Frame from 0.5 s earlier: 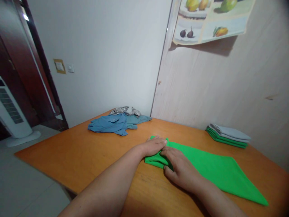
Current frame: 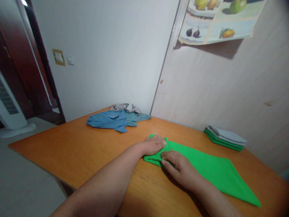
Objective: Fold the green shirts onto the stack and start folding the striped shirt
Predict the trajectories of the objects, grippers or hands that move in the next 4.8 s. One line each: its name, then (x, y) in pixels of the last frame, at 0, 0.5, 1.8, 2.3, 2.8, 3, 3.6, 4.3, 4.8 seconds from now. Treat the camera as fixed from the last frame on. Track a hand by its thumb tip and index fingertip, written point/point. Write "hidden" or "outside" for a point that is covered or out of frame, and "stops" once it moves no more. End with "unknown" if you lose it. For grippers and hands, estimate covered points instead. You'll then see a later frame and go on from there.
left hand: (166, 144)/(168, 143) (167, 143)/(168, 141) (151, 151)/(154, 145) (149, 158)/(151, 153) (145, 158)/(148, 159) (146, 158)/(147, 160) (147, 159)/(149, 159) (148, 160)/(151, 163) (153, 157)/(150, 161)
right hand: (164, 161)/(161, 163) (160, 167)/(156, 161) (167, 163)/(165, 162) (167, 156)/(163, 153) (171, 165)/(164, 163) (173, 165)/(166, 162) (168, 165)/(167, 162) (169, 165)/(165, 161) (164, 165)/(165, 169)

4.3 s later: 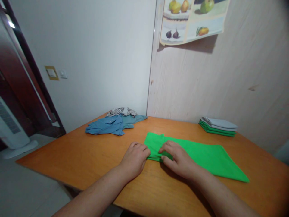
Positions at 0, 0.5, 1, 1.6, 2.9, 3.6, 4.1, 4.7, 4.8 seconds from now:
bright green shirt: (195, 155) (194, 154) (193, 154) (193, 153) (196, 153) (183, 154) (184, 154) stops
left hand: (145, 157)/(148, 159) (149, 154)/(147, 157) (162, 146)/(163, 142) (164, 147)/(163, 138) (165, 149)/(165, 139) (170, 153)/(165, 138) unknown
right hand: (164, 158)/(161, 156) (160, 159)/(162, 163) (162, 161)/(160, 163) (164, 162)/(160, 163) (168, 148)/(171, 142) (180, 142)/(187, 137) (192, 142)/(200, 140) (213, 146)/(216, 145) (223, 150)/(226, 155)

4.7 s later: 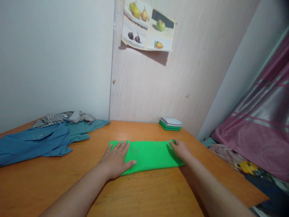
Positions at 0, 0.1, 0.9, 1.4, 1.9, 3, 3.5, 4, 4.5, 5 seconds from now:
bright green shirt: (149, 156) (149, 155) (150, 155) (146, 156) (141, 157) (140, 158) (140, 157) (139, 158) (138, 158) (135, 159)
right hand: (169, 143)/(171, 142) (175, 145)/(177, 148) (174, 148)/(176, 149) (164, 145)/(163, 142) (150, 152)/(150, 147) (149, 144)/(146, 143) (144, 148)/(141, 145) (142, 148)/(140, 143) (138, 151)/(141, 143) (139, 150)/(140, 143)

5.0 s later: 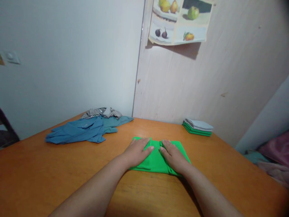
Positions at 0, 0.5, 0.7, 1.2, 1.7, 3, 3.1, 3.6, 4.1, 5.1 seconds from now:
left hand: (153, 148)/(151, 141) (134, 134)/(133, 140) (134, 135)/(133, 140) (132, 136)/(133, 140) (132, 134)/(134, 139) (151, 149)/(147, 141) (151, 150)/(147, 141) (151, 151)/(147, 141) (155, 154)/(149, 148) unknown
right hand: (161, 149)/(161, 142) (172, 139)/(168, 140) (172, 138)/(171, 142) (149, 144)/(152, 142) (146, 142)/(149, 131) (150, 150)/(150, 141) (150, 150)/(150, 141) (170, 146)/(170, 141) (166, 149)/(164, 143) (161, 148)/(162, 151)

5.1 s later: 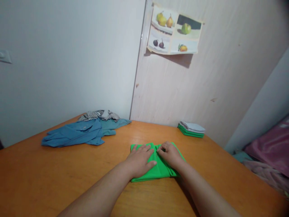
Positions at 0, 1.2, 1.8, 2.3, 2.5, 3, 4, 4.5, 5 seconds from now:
bright green shirt: (158, 162) (158, 162) (159, 162) (158, 163) (159, 162) (162, 161) (161, 160) (149, 154) (146, 157)
right hand: (159, 150)/(160, 152) (159, 150)/(161, 149) (162, 141)/(161, 143) (155, 150)/(155, 144) (164, 143)/(162, 139) (182, 158)/(189, 164) (177, 158)/(177, 147) (154, 170)/(151, 157) (150, 178)/(141, 172)

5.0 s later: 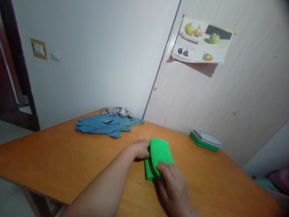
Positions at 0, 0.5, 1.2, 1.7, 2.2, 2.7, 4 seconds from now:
bright green shirt: (159, 157) (158, 158) (163, 161) (166, 160) (166, 160) (163, 159) (166, 159)
left hand: (151, 158)/(152, 151) (151, 136)/(149, 142) (155, 144)/(153, 144) (147, 159)/(160, 147) (149, 156)/(157, 147) (146, 157)/(155, 150) (166, 163)/(164, 147)
right hand: (163, 177)/(156, 169) (153, 184)/(151, 172) (179, 186)/(172, 174) (176, 181)/(180, 162) (175, 184)/(169, 181) (173, 181)/(170, 184) (182, 168)/(187, 175)

